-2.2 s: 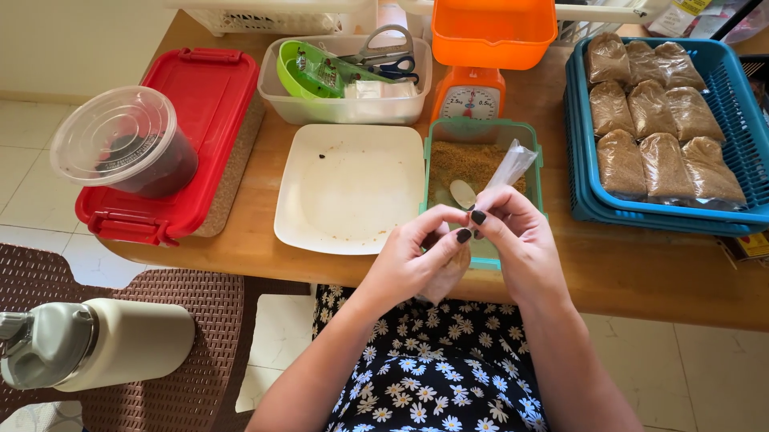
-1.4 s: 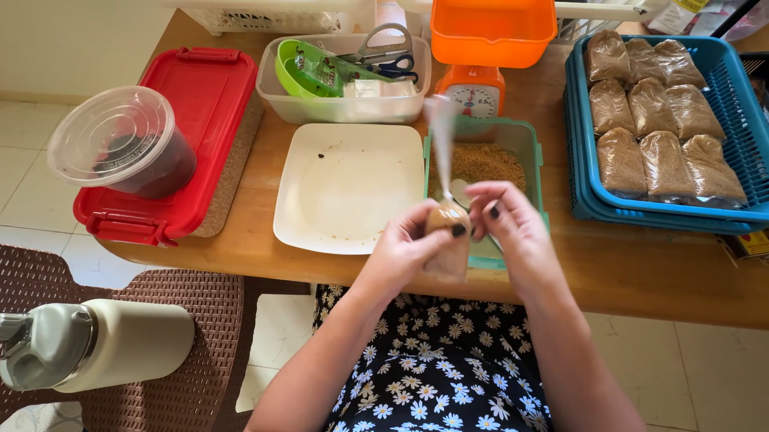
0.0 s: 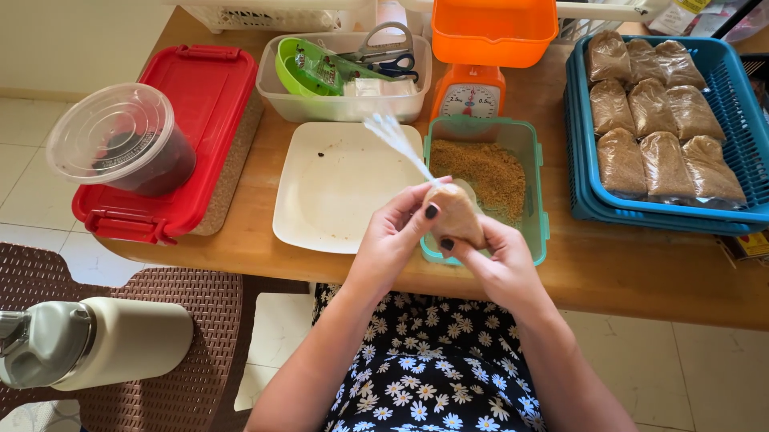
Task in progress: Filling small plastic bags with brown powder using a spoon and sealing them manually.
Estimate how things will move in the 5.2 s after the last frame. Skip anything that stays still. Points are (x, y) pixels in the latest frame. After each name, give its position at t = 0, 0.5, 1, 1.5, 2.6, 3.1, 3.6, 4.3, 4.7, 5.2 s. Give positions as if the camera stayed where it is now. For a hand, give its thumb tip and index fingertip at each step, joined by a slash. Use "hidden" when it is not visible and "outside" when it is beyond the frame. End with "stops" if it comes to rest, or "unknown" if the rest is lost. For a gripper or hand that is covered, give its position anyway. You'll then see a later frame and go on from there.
small bag of brown powder: (454, 214) (454, 236) (460, 220) (452, 212) (639, 56) (641, 54) stops
long clear plastic bag: hidden hidden hidden hidden hidden hidden hidden (378, 79) (371, 61) outside
bundle of folded clear plastic bags: (365, 89) (365, 89) (365, 89) (365, 89) (365, 89) (365, 89) (365, 89) (365, 89) (365, 89) (350, 41)
left hand: (440, 201)/(451, 180) (450, 229)/(460, 207) (446, 214)/(454, 197) (447, 198)/(445, 176) (473, 225)/(477, 207) (475, 226)/(480, 208) (366, 100)/(372, 72) (359, 82)/(358, 86) (357, 40)/(361, 40) outside
right hand: (447, 241)/(449, 247) (451, 236)/(454, 182) (452, 237)/(452, 224) (455, 228)/(453, 211) (659, 51)/(662, 38) (613, 55)/(632, 42) (577, 108)/(571, 90) (466, 210)/(466, 195) stops

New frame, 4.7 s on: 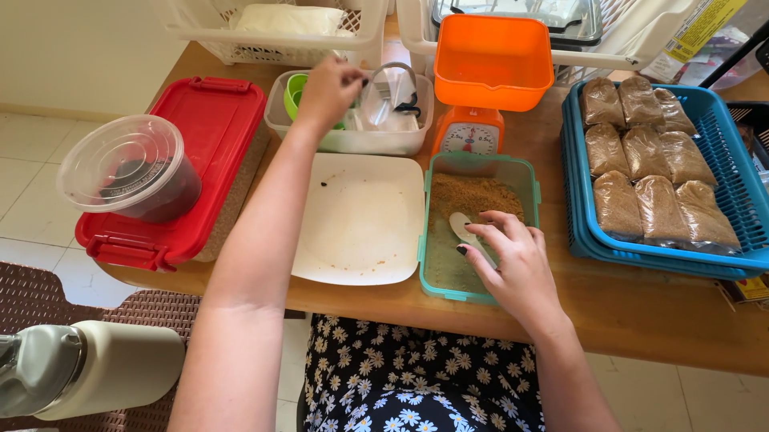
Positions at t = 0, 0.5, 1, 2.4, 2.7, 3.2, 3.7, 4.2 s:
long clear plastic bag: (377, 98) (361, 44) (317, 34) (448, 281) (462, 270) (473, 249) (455, 251) (450, 251)
bundle of folded clear plastic bags: (375, 118) (359, 84) (361, 114) stops
left hand: (364, 80)/(369, 79) (342, 28)/(345, 30) outside/(311, 12) (407, 292)/(410, 293) (393, 300)/(408, 292) (363, 262)/(378, 253) (356, 244)/(359, 260) (352, 246)/(354, 252)
right hand: (470, 249)/(467, 229) (470, 250)/(467, 230) (467, 250)/(468, 233) (532, 234)/(520, 234) (547, 230)/(535, 236) (567, 228)/(559, 238) (563, 238)/(553, 247) (559, 243)/(544, 243)

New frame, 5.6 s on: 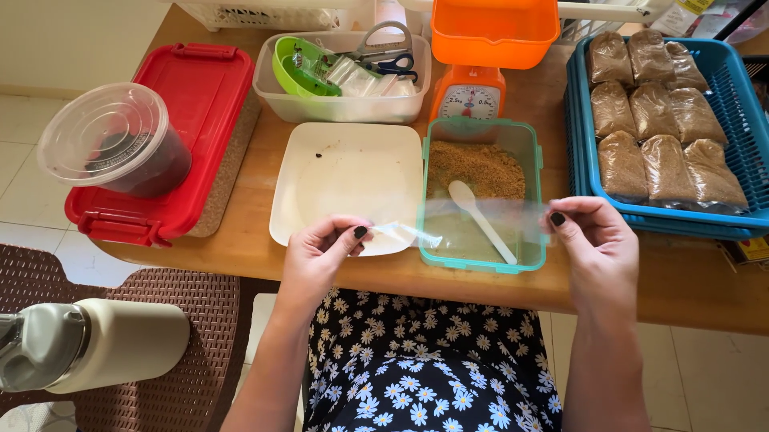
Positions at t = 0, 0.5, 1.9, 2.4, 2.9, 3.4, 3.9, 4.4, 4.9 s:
long clear plastic bag: (457, 223) (451, 224) (423, 198) (426, 200) (428, 192) (421, 199) (425, 187) (408, 185) (401, 181)
left hand: (360, 230)/(369, 227) (360, 227)/(357, 222) (438, 218)/(419, 206) (417, 199)/(416, 204) (417, 200)/(422, 193) (424, 220)/(427, 191) (421, 198)/(423, 188) (430, 213)/(431, 191) (431, 206)/(430, 195)
right hand: (555, 215)/(559, 206) (551, 218)/(550, 215) (431, 203)/(433, 197) (444, 197)/(445, 196) (433, 206)/(439, 203) (440, 197)/(438, 197) (431, 215)/(431, 206) (447, 198)/(442, 203) (443, 200)/(442, 202)

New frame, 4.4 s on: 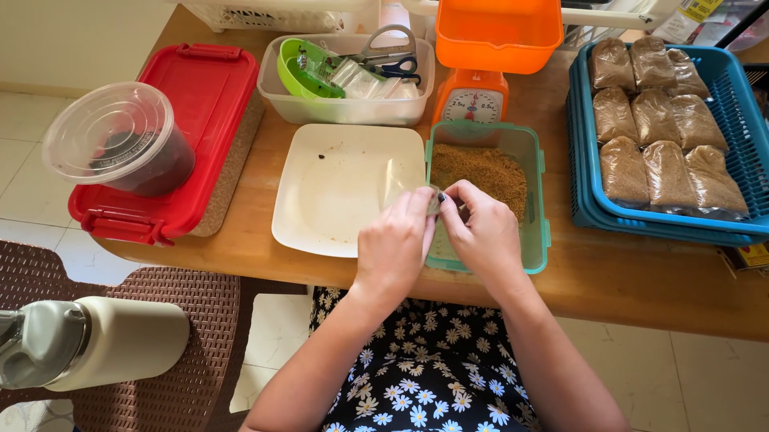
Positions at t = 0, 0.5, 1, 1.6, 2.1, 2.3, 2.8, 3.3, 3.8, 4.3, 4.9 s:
long clear plastic bag: (408, 187) (401, 183) (404, 176) (395, 173) (391, 178) stops
white plastic spoon: (463, 212) (463, 212) (463, 212) (463, 212) (477, 215) (479, 217) (482, 201) (518, 220) (510, 199) (512, 195) (507, 213)
left hand: (429, 215)/(431, 193) (431, 208)/(430, 197) (427, 202)/(427, 188) (438, 185)/(439, 177) (448, 172)/(450, 160) (451, 173)/(451, 161) (451, 173)/(450, 169) stops
right hand: (446, 201)/(442, 205) (443, 202)/(442, 204) (434, 210)/(433, 209) (471, 193)/(462, 183) (494, 240)/(505, 233) (493, 240)/(505, 235) (492, 215)/(502, 207) (543, 238)/(547, 235) (521, 217)/(526, 206) (524, 216)/(528, 203) (523, 231)/(517, 218)

